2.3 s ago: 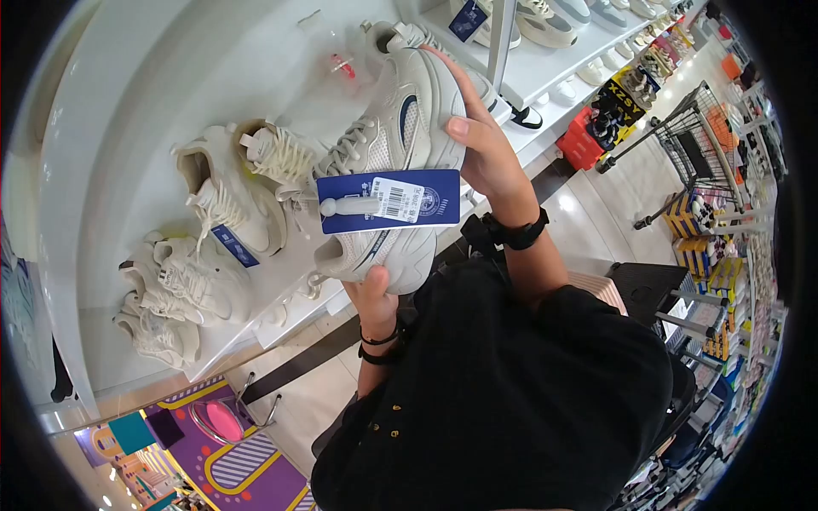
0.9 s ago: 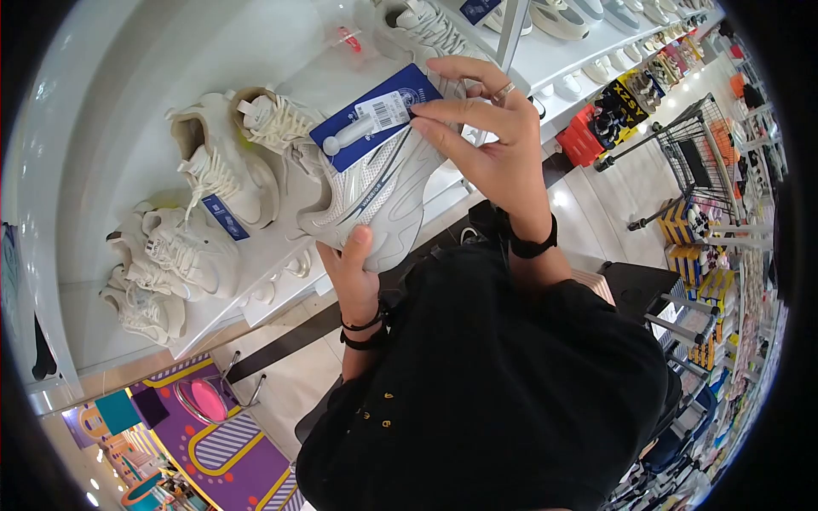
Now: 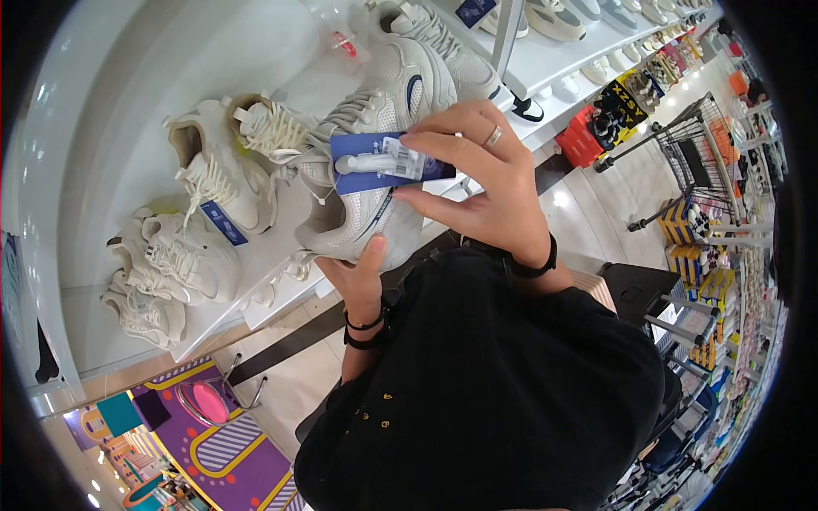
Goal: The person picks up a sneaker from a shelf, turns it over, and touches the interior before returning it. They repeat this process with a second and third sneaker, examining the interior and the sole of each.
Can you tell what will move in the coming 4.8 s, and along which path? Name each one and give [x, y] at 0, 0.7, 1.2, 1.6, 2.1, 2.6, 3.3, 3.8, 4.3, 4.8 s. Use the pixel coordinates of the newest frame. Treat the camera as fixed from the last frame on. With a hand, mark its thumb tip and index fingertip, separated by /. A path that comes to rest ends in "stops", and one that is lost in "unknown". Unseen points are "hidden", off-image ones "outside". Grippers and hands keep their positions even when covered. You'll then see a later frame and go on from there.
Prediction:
white sneaker with navy accents: [377, 147] [352, 135] [368, 135] [423, 158] [508, 153] [517, 154] [535, 148] [524, 142] [523, 147] [517, 155]
left hand: [367, 235]/[321, 205] [352, 237]/[311, 209] [351, 240]/[311, 212] [414, 265]/[382, 214] [463, 219]/[440, 183] [483, 220]/[471, 193] [504, 220]/[491, 193] [492, 222]/[484, 204] [488, 230]/[476, 214] [478, 229]/[466, 216]
right hand: [416, 187]/[414, 147] [400, 236]/[393, 176] [430, 208]/[433, 142] [505, 127]/[486, 64] [551, 104]/[535, 71] [557, 89]/[538, 75] [572, 87]/[550, 69] [565, 108]/[540, 45] [560, 113]/[552, 52] [554, 92]/[540, 52]

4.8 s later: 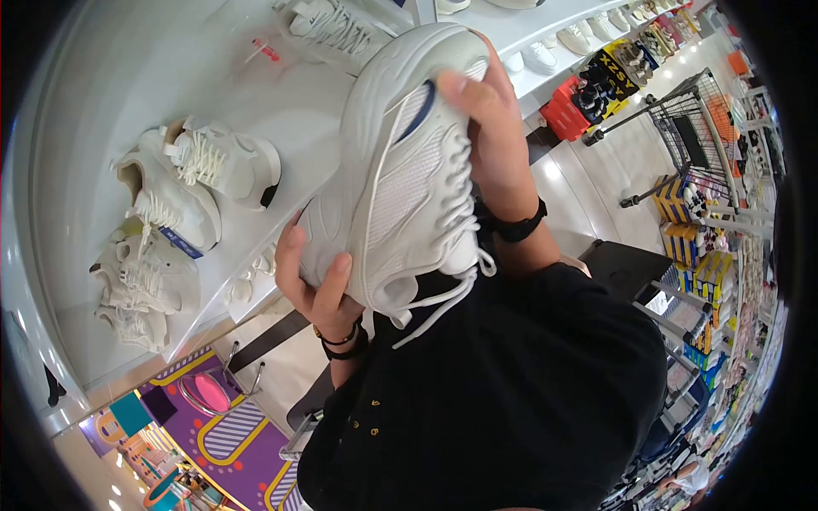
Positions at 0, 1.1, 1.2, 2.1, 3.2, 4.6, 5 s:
white sneaker with navy accents: [399, 179] [471, 179] [476, 174] [311, 125] [264, 80] [278, 83] [278, 83]
left hand: [377, 256]/[342, 255] [429, 280]/[400, 261] [428, 272]/[407, 257] [230, 150]/[184, 135] [307, 192]/[258, 164] [309, 211]/[272, 175] [263, 258]/[251, 242]
right hand: [441, 89]/[437, 33] [594, 139]/[564, 55] [597, 135]/[567, 52] [394, 173]/[381, 127] [271, 136]/[290, 100] [296, 147]/[317, 105] [262, 202]/[280, 149]

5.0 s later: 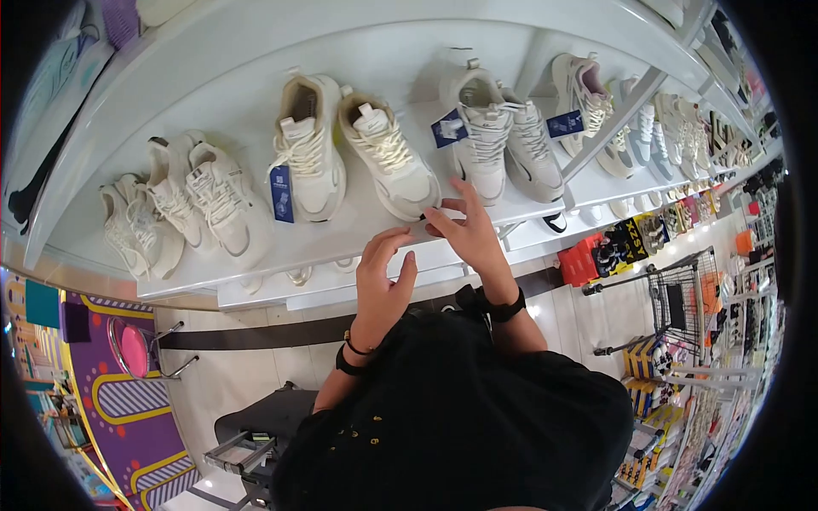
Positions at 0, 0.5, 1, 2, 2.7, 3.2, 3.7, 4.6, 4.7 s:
cream sneaker with white price tag: [389, 156] [385, 156] [375, 211] [271, 293] [270, 299] [324, 298] [459, 260] [516, 283] [515, 284]
left hand: [411, 256]/[411, 238] [385, 269]/[384, 254] [309, 286]/[277, 228] [313, 362]/[285, 318] [329, 372]/[315, 375] [367, 359]/[369, 363] [468, 335]/[469, 327] [494, 363]/[433, 344] [488, 372]/[415, 349]
right hand: [429, 213]/[451, 184] [421, 193]/[447, 175] [504, 241]/[479, 205] [321, 193]/[290, 188] [293, 187]/[253, 201] [337, 179]/[288, 195] [468, 150]/[434, 166] [563, 196]/[539, 179] [562, 205]/[537, 174]

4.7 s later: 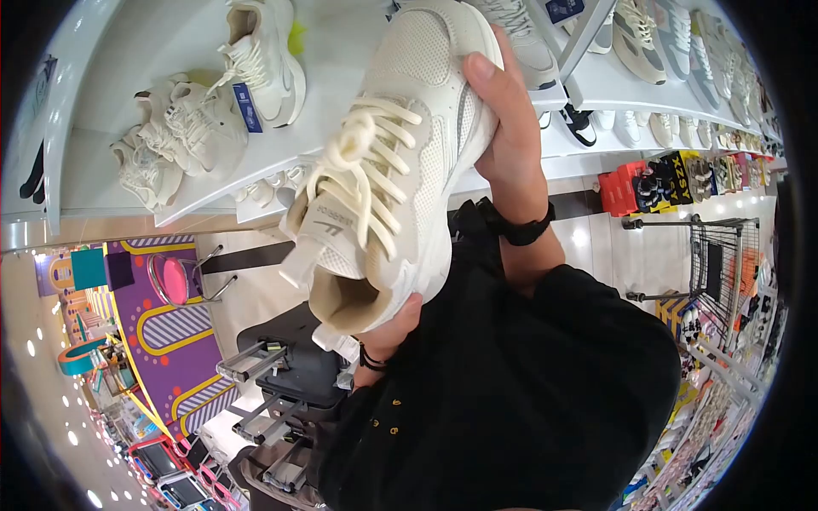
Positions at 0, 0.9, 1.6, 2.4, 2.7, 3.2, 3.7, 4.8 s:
cream sneaker with white price tag: [396, 172] [438, 147] [435, 190] [452, 212] [438, 249] [422, 171] [434, 151] [426, 128]
left hand: [417, 293]/[328, 252] [345, 257]/[306, 216] [348, 139]/[325, 112] [310, 117]/[306, 108] [252, 157]/[261, 130] [298, 170]/[299, 156] [408, 239]/[397, 224] [395, 207]/[368, 166]
right hand: [469, 57]/[449, 28] [524, 82]/[485, 19] [448, 60]/[386, 74] [422, 99]/[348, 119] [435, 87]/[357, 112] [495, 84]/[470, 56] [498, 95]/[508, 53] [430, 140]/[438, 63]

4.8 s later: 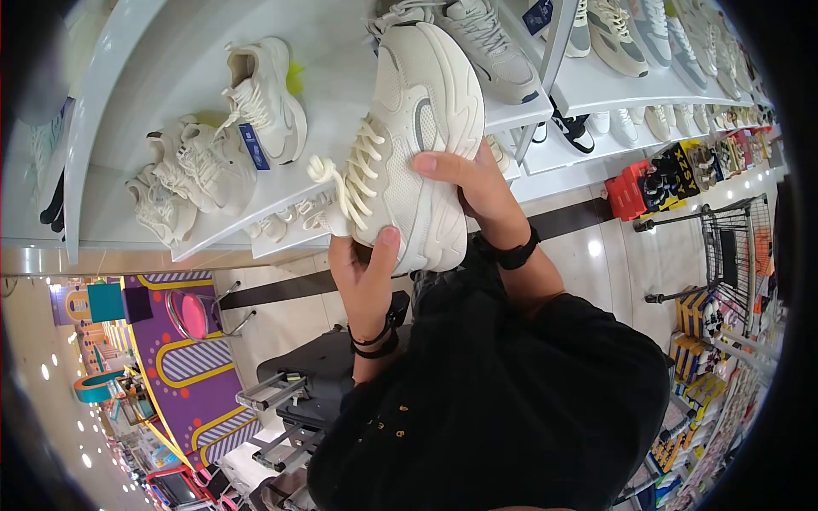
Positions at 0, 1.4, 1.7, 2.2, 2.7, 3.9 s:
cream sneaker with white price tag: [412, 153] [399, 153] [406, 161] [420, 159] [428, 169] [399, 163]
left hand: [390, 230]/[364, 194] [399, 229]/[360, 198] [410, 234]/[365, 207] [399, 246]/[351, 232] [425, 247]/[344, 203] [373, 242]/[369, 239]
right hand: [411, 164]/[417, 91] [422, 149]/[410, 104] [425, 139]/[428, 93] [470, 102]/[470, 78] [481, 87]/[454, 86] [437, 120]/[445, 80]

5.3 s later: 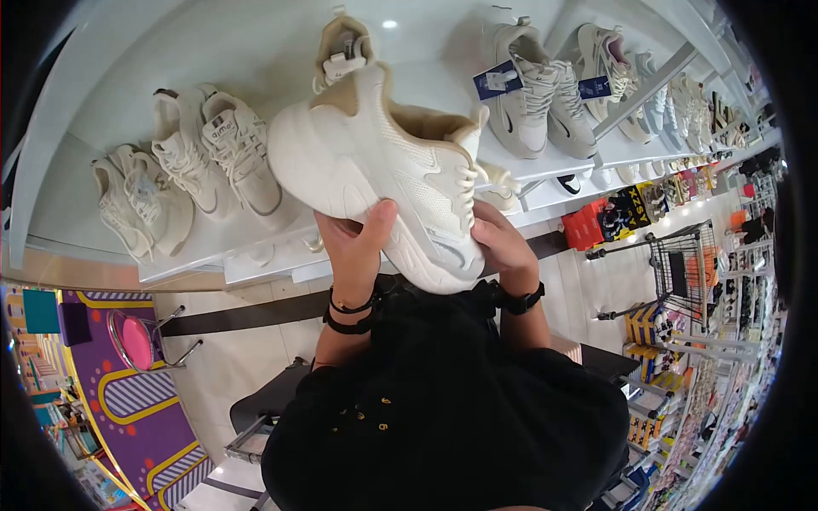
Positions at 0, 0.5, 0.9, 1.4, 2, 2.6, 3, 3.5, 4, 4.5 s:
cream sneaker with white price tag: [383, 179] [341, 226] [317, 245] [292, 264] [296, 226] [452, 108] [471, 103] [434, 104] [435, 99] [448, 95]
cream sneaker with blue tag: [344, 51] [344, 51] [344, 51] [344, 51] [344, 51] [344, 51] [365, 84] [368, 82] [365, 84] [357, 82]
left hand: [386, 202]/[345, 162] [337, 246]/[306, 193] [317, 265]/[296, 212] [263, 269]/[263, 235] [291, 260]/[269, 213] [361, 210]/[355, 180] [404, 163]/[405, 128] [401, 162]/[404, 125] [400, 162]/[402, 127] [398, 164]/[396, 128]
right hand: [471, 225]/[432, 198] [367, 240]/[399, 168] [332, 259]/[372, 200] [333, 320]/[340, 202] [317, 318]/[333, 227] [437, 171]/[495, 131] [452, 164]/[509, 133] [436, 155]/[474, 117] [438, 149]/[474, 108] [354, 97]/[362, 48]

